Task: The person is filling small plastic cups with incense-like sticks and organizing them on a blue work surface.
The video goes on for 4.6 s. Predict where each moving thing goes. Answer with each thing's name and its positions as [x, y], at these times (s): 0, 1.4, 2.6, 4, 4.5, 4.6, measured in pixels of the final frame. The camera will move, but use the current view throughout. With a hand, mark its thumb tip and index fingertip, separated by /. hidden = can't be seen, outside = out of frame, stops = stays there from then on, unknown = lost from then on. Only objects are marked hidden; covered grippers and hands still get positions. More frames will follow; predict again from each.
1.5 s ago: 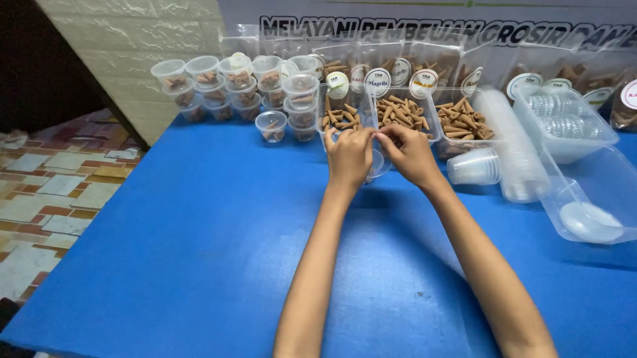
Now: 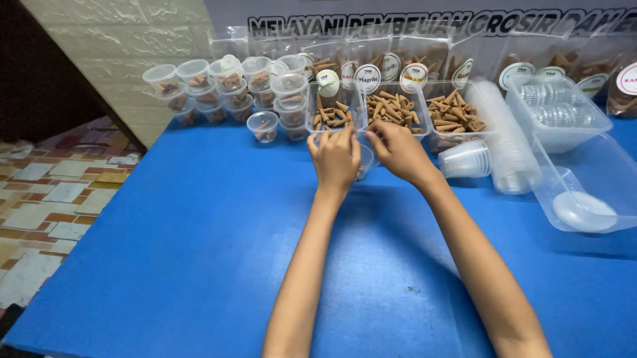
left hand: [351, 136]/[354, 131] [365, 131]/[367, 127] [360, 131]/[367, 125] [347, 131]/[351, 124] stops

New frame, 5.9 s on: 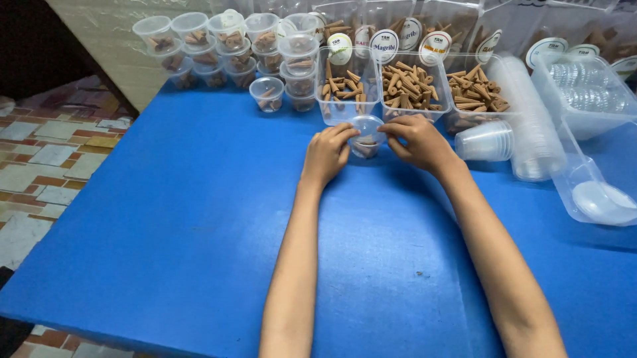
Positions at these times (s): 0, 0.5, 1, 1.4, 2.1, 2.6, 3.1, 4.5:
left hand: [347, 142]/[358, 133] [362, 164]/[365, 131] [356, 156]/[359, 122] [357, 156]/[358, 121] [349, 156]/[349, 123] [353, 157]/[353, 122] [353, 158]/[355, 124] [359, 156]/[363, 117]
right hand: [387, 135]/[380, 130] [384, 139]/[383, 134] [365, 159]/[362, 117] [370, 153]/[361, 121] [367, 160]/[370, 108] [370, 155]/[373, 121] [365, 160]/[374, 111] [374, 149]/[367, 116]

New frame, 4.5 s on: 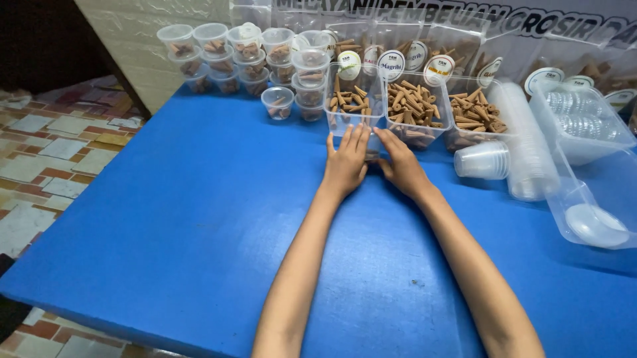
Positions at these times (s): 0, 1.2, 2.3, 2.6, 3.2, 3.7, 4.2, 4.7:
small clear cup with incense cones: [372, 149] [367, 149] [287, 113] [264, 102] [274, 84] [278, 84] stops
clear round plastic lid: [372, 138] [367, 139] [284, 104] [261, 94] [272, 76] [278, 75] stops
left hand: [362, 165]/[368, 128] [355, 163]/[358, 132] [286, 133]/[274, 115] [267, 122]/[256, 103] [285, 104]/[260, 77] [289, 100]/[262, 72] [278, 103]/[261, 72] [269, 110]/[260, 77]
right hand: [378, 159]/[372, 127] [369, 157]/[372, 130] [315, 140]/[313, 110] [283, 137]/[276, 109] [298, 129]/[284, 101] [299, 131]/[284, 97] [299, 137]/[284, 97] [303, 137]/[286, 102]

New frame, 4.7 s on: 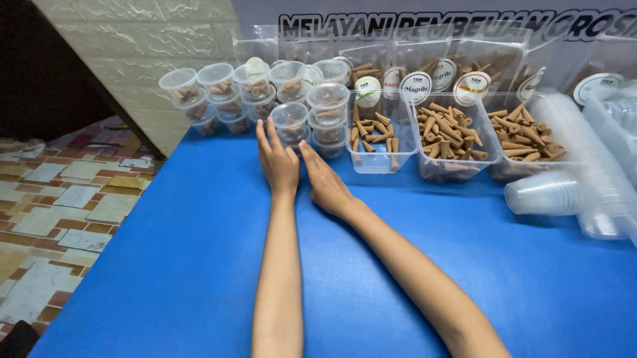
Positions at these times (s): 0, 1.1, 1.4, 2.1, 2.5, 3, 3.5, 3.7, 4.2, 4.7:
small clear plastic cup: hidden hidden hidden hidden [512, 195] [414, 183] [376, 184] [374, 183] [381, 186] [380, 187]
left hand: [282, 151]/[270, 118] [421, 198]/[423, 191] [454, 203]/[453, 182] [513, 216]/[521, 174] [499, 214]/[506, 176] [420, 205]/[402, 169] [388, 202]/[359, 174] [387, 203]/[360, 176] [390, 207]/[363, 177] [392, 208]/[358, 172]
right hand: [322, 178]/[301, 144] [437, 210]/[423, 178] [469, 209]/[474, 177] [534, 215]/[549, 174] [543, 216]/[551, 175] [458, 217]/[450, 178] [397, 208]/[389, 164] [382, 197]/[377, 151] [371, 117]/[391, 83] [357, 144]/[368, 123]

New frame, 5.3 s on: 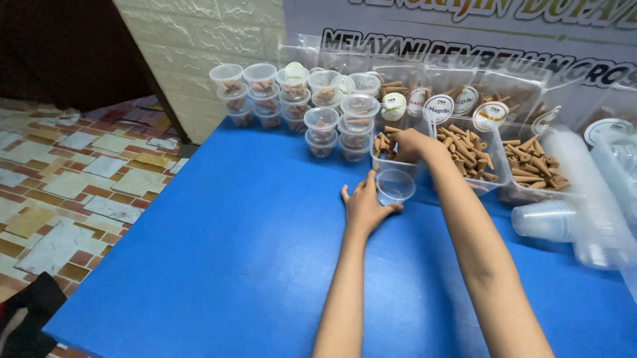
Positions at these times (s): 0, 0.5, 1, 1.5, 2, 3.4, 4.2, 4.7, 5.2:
brown incense cone: hidden [396, 139] [389, 185] [396, 194] [394, 194] [393, 194] hidden hidden hidden
handful of brown incense cones: hidden hidden hidden hidden [389, 152] [386, 131] [388, 182] [382, 150] [382, 150]
right hand: [392, 166]/[390, 153] [397, 146]/[392, 143] [396, 186]/[395, 184] [401, 159]/[398, 145] [382, 163]/[382, 156] [377, 142]/[386, 138] [385, 189]/[380, 183] [369, 142]/[384, 162] [366, 144]/[386, 165]

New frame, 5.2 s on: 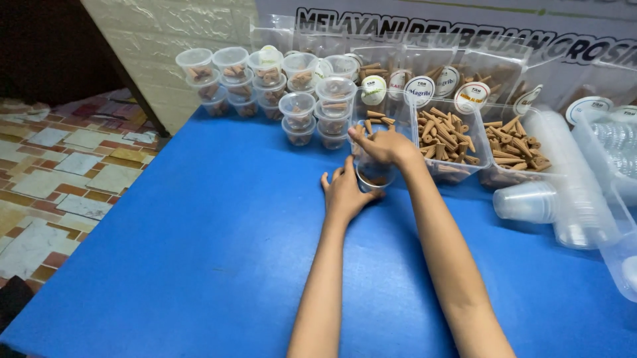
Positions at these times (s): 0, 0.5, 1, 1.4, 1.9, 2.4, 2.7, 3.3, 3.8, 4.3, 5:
small clear plastic cup: [373, 174] [376, 176] [377, 177] [373, 177] [374, 178] [375, 178] [375, 177] [377, 176] [378, 184] [428, 194] [424, 192]
handful of brown incense cones: [364, 138] [366, 146] [366, 152] [368, 142] [373, 147] [374, 146] [374, 145] [375, 176] [400, 186] [427, 197] [423, 194]
left hand: [383, 192]/[354, 157] [384, 194]/[354, 158] [383, 194]/[354, 159] [385, 192]/[354, 158] [386, 193]/[357, 163] [380, 194]/[372, 174] [380, 193]/[373, 174] [382, 193]/[366, 168] [391, 198]/[373, 162] [431, 216]/[414, 169] [425, 213]/[413, 168]
right hand: [347, 132]/[369, 154] [369, 160]/[352, 153] [358, 158]/[350, 151] [349, 135]/[369, 160] [345, 130]/[364, 154] [347, 130]/[368, 148] [343, 132]/[369, 152] [343, 130]/[368, 145] [366, 170]/[378, 179] [458, 170]/[468, 173] [608, 257]/[610, 227]

